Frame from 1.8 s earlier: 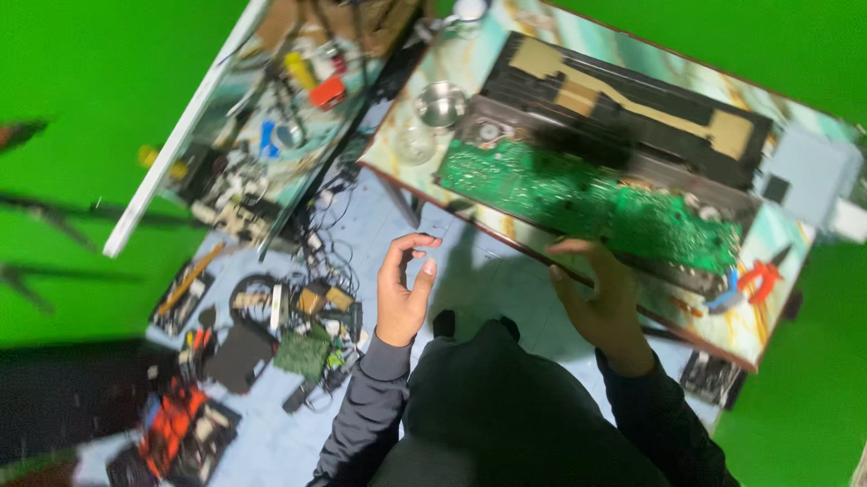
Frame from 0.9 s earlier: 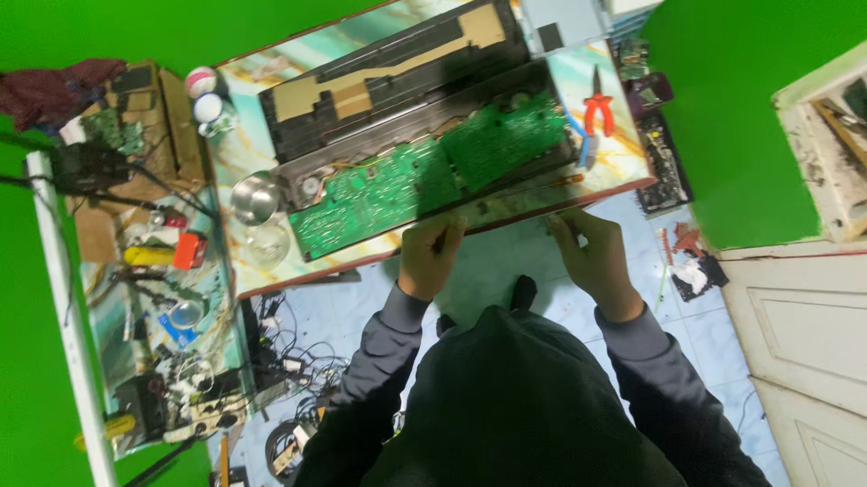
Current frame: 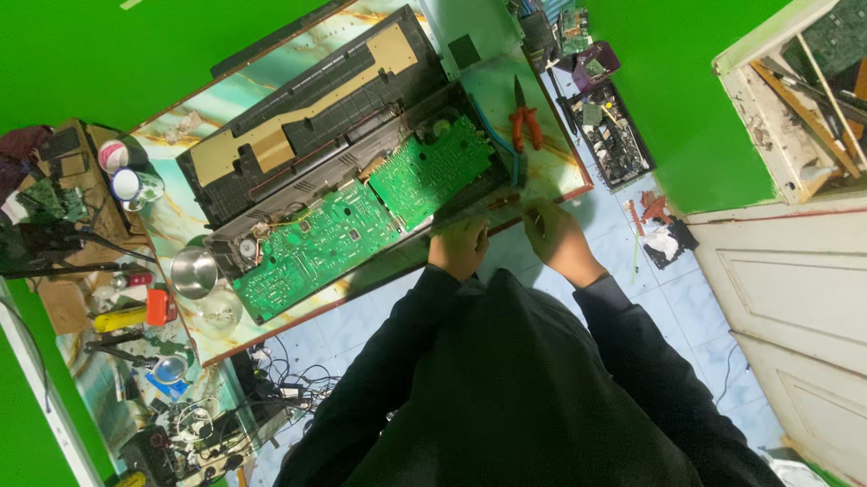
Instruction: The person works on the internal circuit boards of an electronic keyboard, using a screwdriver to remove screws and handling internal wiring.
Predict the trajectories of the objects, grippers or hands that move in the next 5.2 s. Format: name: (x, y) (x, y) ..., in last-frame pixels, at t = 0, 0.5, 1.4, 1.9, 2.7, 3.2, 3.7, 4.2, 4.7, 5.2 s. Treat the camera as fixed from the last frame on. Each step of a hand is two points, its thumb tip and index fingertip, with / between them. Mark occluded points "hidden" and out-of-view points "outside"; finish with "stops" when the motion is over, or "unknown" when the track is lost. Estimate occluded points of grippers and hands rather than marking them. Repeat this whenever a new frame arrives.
small yellow-handled screwdriver: (499, 203) (499, 203) (500, 192) (500, 186) (461, 155) (480, 132) (527, 122) (542, 118) (540, 125) (547, 117)
left hand: (487, 236)/(485, 225) (481, 211)/(475, 207) (476, 216)/(477, 207) (488, 202)/(484, 199) (467, 164)/(475, 156) (493, 164)/(495, 155) (531, 156)/(525, 150) (554, 156)/(551, 153) stops
right hand: (526, 220)/(527, 213) (515, 189)/(513, 180) (518, 191)/(512, 186) (514, 163)/(524, 172) (499, 180)/(493, 184) (504, 177)/(497, 173) (535, 166)/(532, 161) (561, 152)/(547, 142) (548, 172)/(552, 156) (554, 153)/(563, 145)

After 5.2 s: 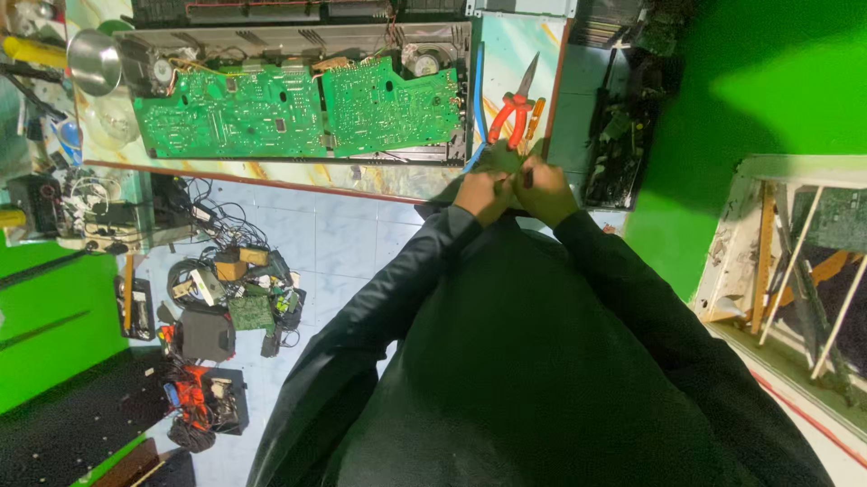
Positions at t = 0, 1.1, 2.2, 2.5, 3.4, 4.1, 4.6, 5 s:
shorter notched green circuit board: (392, 108) (392, 108) (393, 102) (402, 103) (410, 103) (418, 95) (430, 98) (444, 91)
left hand: (511, 181)/(508, 177) (238, 165)/(232, 167) (345, 153)/(339, 120) (342, 150)/(346, 125) (341, 144)/(344, 118) (347, 145)/(346, 119) (311, 149)/(300, 124) (221, 152)/(227, 155)
right hand: (511, 177)/(525, 174) (354, 158)/(362, 159) (444, 129)/(450, 133) (453, 129)/(452, 136) (451, 128)/(450, 129) (455, 118)/(455, 122) (412, 140)/(410, 143) (295, 140)/(302, 140)

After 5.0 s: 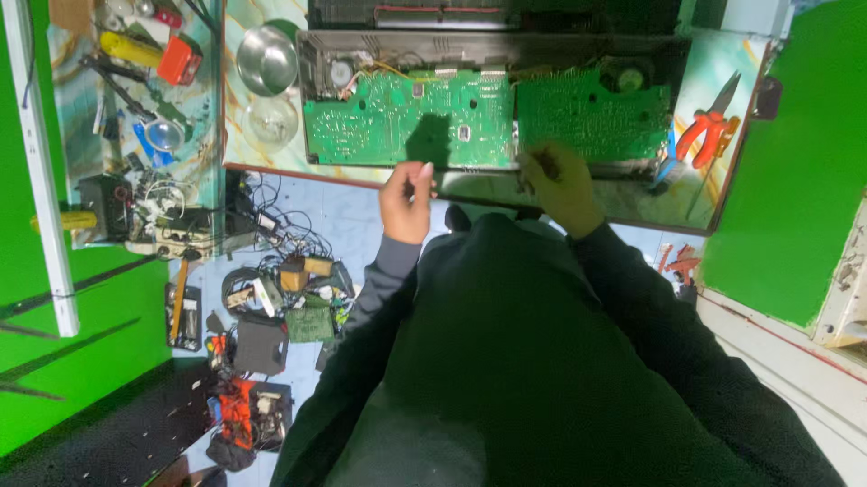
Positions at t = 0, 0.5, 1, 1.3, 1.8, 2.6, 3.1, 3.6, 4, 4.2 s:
long green circuit board: (409, 120) (409, 120) (409, 120) (409, 120) (401, 114) (381, 104) (379, 88) (376, 87) (381, 94) (381, 93)
left hand: (428, 167)/(428, 170) (333, 170)/(329, 161) (290, 128)/(277, 103) (316, 142)/(305, 93) (322, 153)/(327, 96) (311, 142)/(323, 101) (311, 121)/(318, 92) (329, 133)/(323, 110) (389, 156)/(397, 133) (403, 144)/(406, 133)
right hand: (520, 160)/(520, 161) (428, 145)/(427, 145) (357, 121)/(358, 98) (377, 130)/(393, 119) (397, 162)/(405, 162) (402, 136)/(398, 141) (391, 115)/(404, 120) (397, 120)/(393, 107) (398, 125)/(396, 111) (413, 136)/(410, 122)

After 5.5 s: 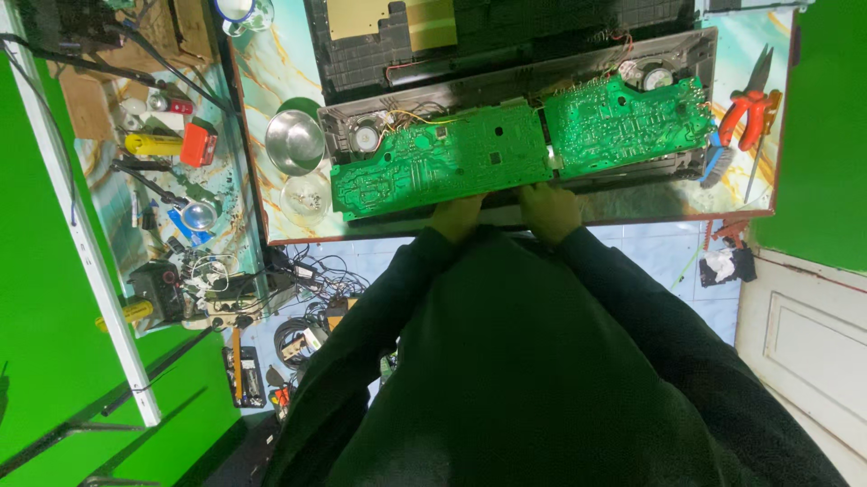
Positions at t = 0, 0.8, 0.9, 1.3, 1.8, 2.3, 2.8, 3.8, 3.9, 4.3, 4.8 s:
long orange and black screwdriver: hidden (442, 216) (432, 218) (393, 243) (455, 273) (559, 298) (577, 275) (699, 199) (717, 179) (801, 146) (821, 128)
left hand: (482, 196)/(493, 179) (425, 217)/(434, 207) (411, 216)/(423, 211) (331, 225)/(354, 223) (396, 275)/(394, 255) (536, 306)/(540, 282) (604, 305)/(596, 268) (697, 254)/(703, 242) (709, 242)/(721, 223) (780, 208)/(773, 196) (799, 188)/(787, 180)
right hand: (526, 198)/(526, 193) (460, 222)/(453, 199) (449, 232)/(441, 207) (459, 262)/(454, 252) (587, 293)/(584, 282) (690, 320)/(671, 313) (657, 346)/(643, 334) (686, 293)/(676, 278) (691, 277)/(685, 265) (767, 239)/(752, 229) (799, 207)/(792, 193)

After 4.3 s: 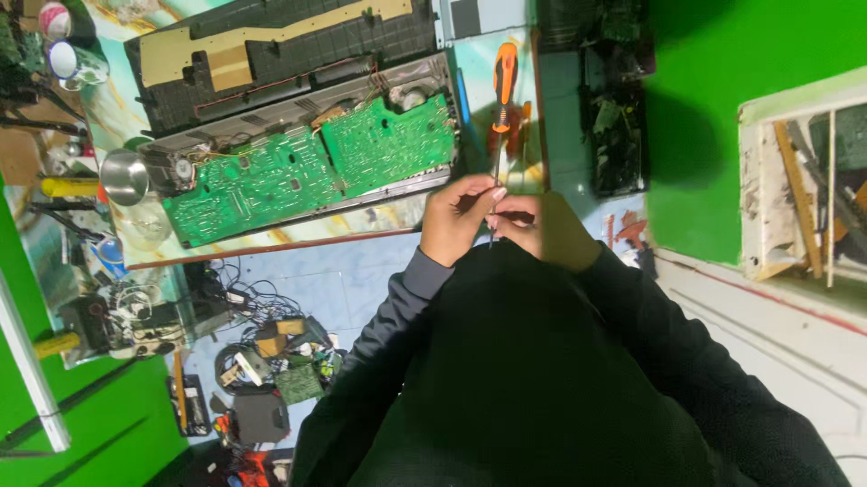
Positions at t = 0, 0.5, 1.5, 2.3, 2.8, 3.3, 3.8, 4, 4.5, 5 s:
long orange and black screwdriver: (500, 138) (538, 118) (534, 104) (521, 116) (514, 117) stops
left hand: (498, 194)/(496, 184) (536, 175)/(530, 169) (523, 155)/(523, 141) (499, 141)/(507, 117) (506, 146)/(513, 115) (513, 160)/(505, 155) (512, 159)/(505, 145) (513, 159)/(505, 149) (515, 162)/(508, 146) (522, 162)/(511, 141)
right hand: (495, 223)/(491, 215) (533, 192)/(530, 181) (530, 159)/(535, 158) (523, 169)/(526, 164) (526, 164)/(529, 156) (522, 161)/(530, 158) (521, 155)/(531, 153) (523, 151)/(528, 143) (522, 149)/(532, 141) (524, 149)/(532, 133)

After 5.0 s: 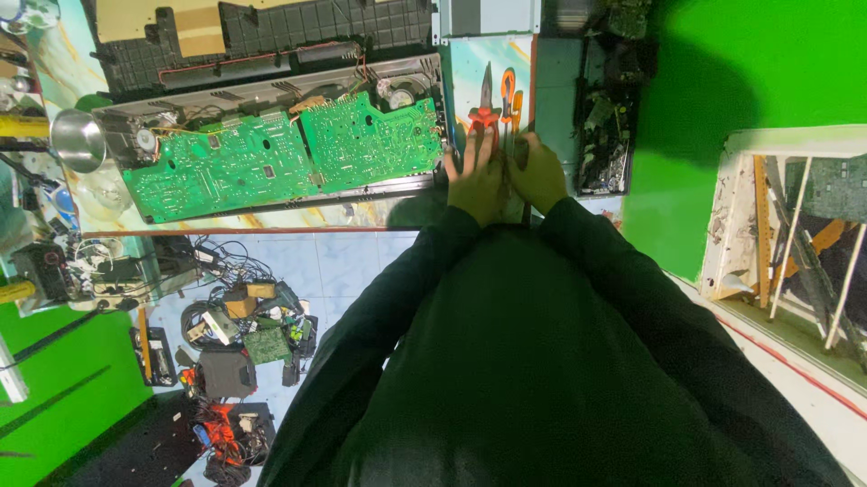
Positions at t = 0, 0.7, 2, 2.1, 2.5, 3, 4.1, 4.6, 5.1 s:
shorter notched green circuit board: (371, 141) (371, 141) (371, 141) (371, 141) (371, 141) (371, 141) (371, 141) (371, 141) (391, 121)
left hand: (505, 173)/(496, 148) (466, 171)/(458, 192) (379, 445)/(373, 444) (351, 462)/(347, 462) outside (224, 457)/(222, 458) (230, 243)/(230, 242) (236, 193)/(228, 182) (386, 181)/(405, 144)
right hand: (509, 159)/(520, 142) (574, 169)/(565, 176) (452, 382)/(453, 373) (421, 404)/(421, 396) (313, 463)/(315, 455) (306, 414)/(307, 406) (351, 261)/(354, 252) (366, 223)/(367, 217) (454, 159)/(468, 155)

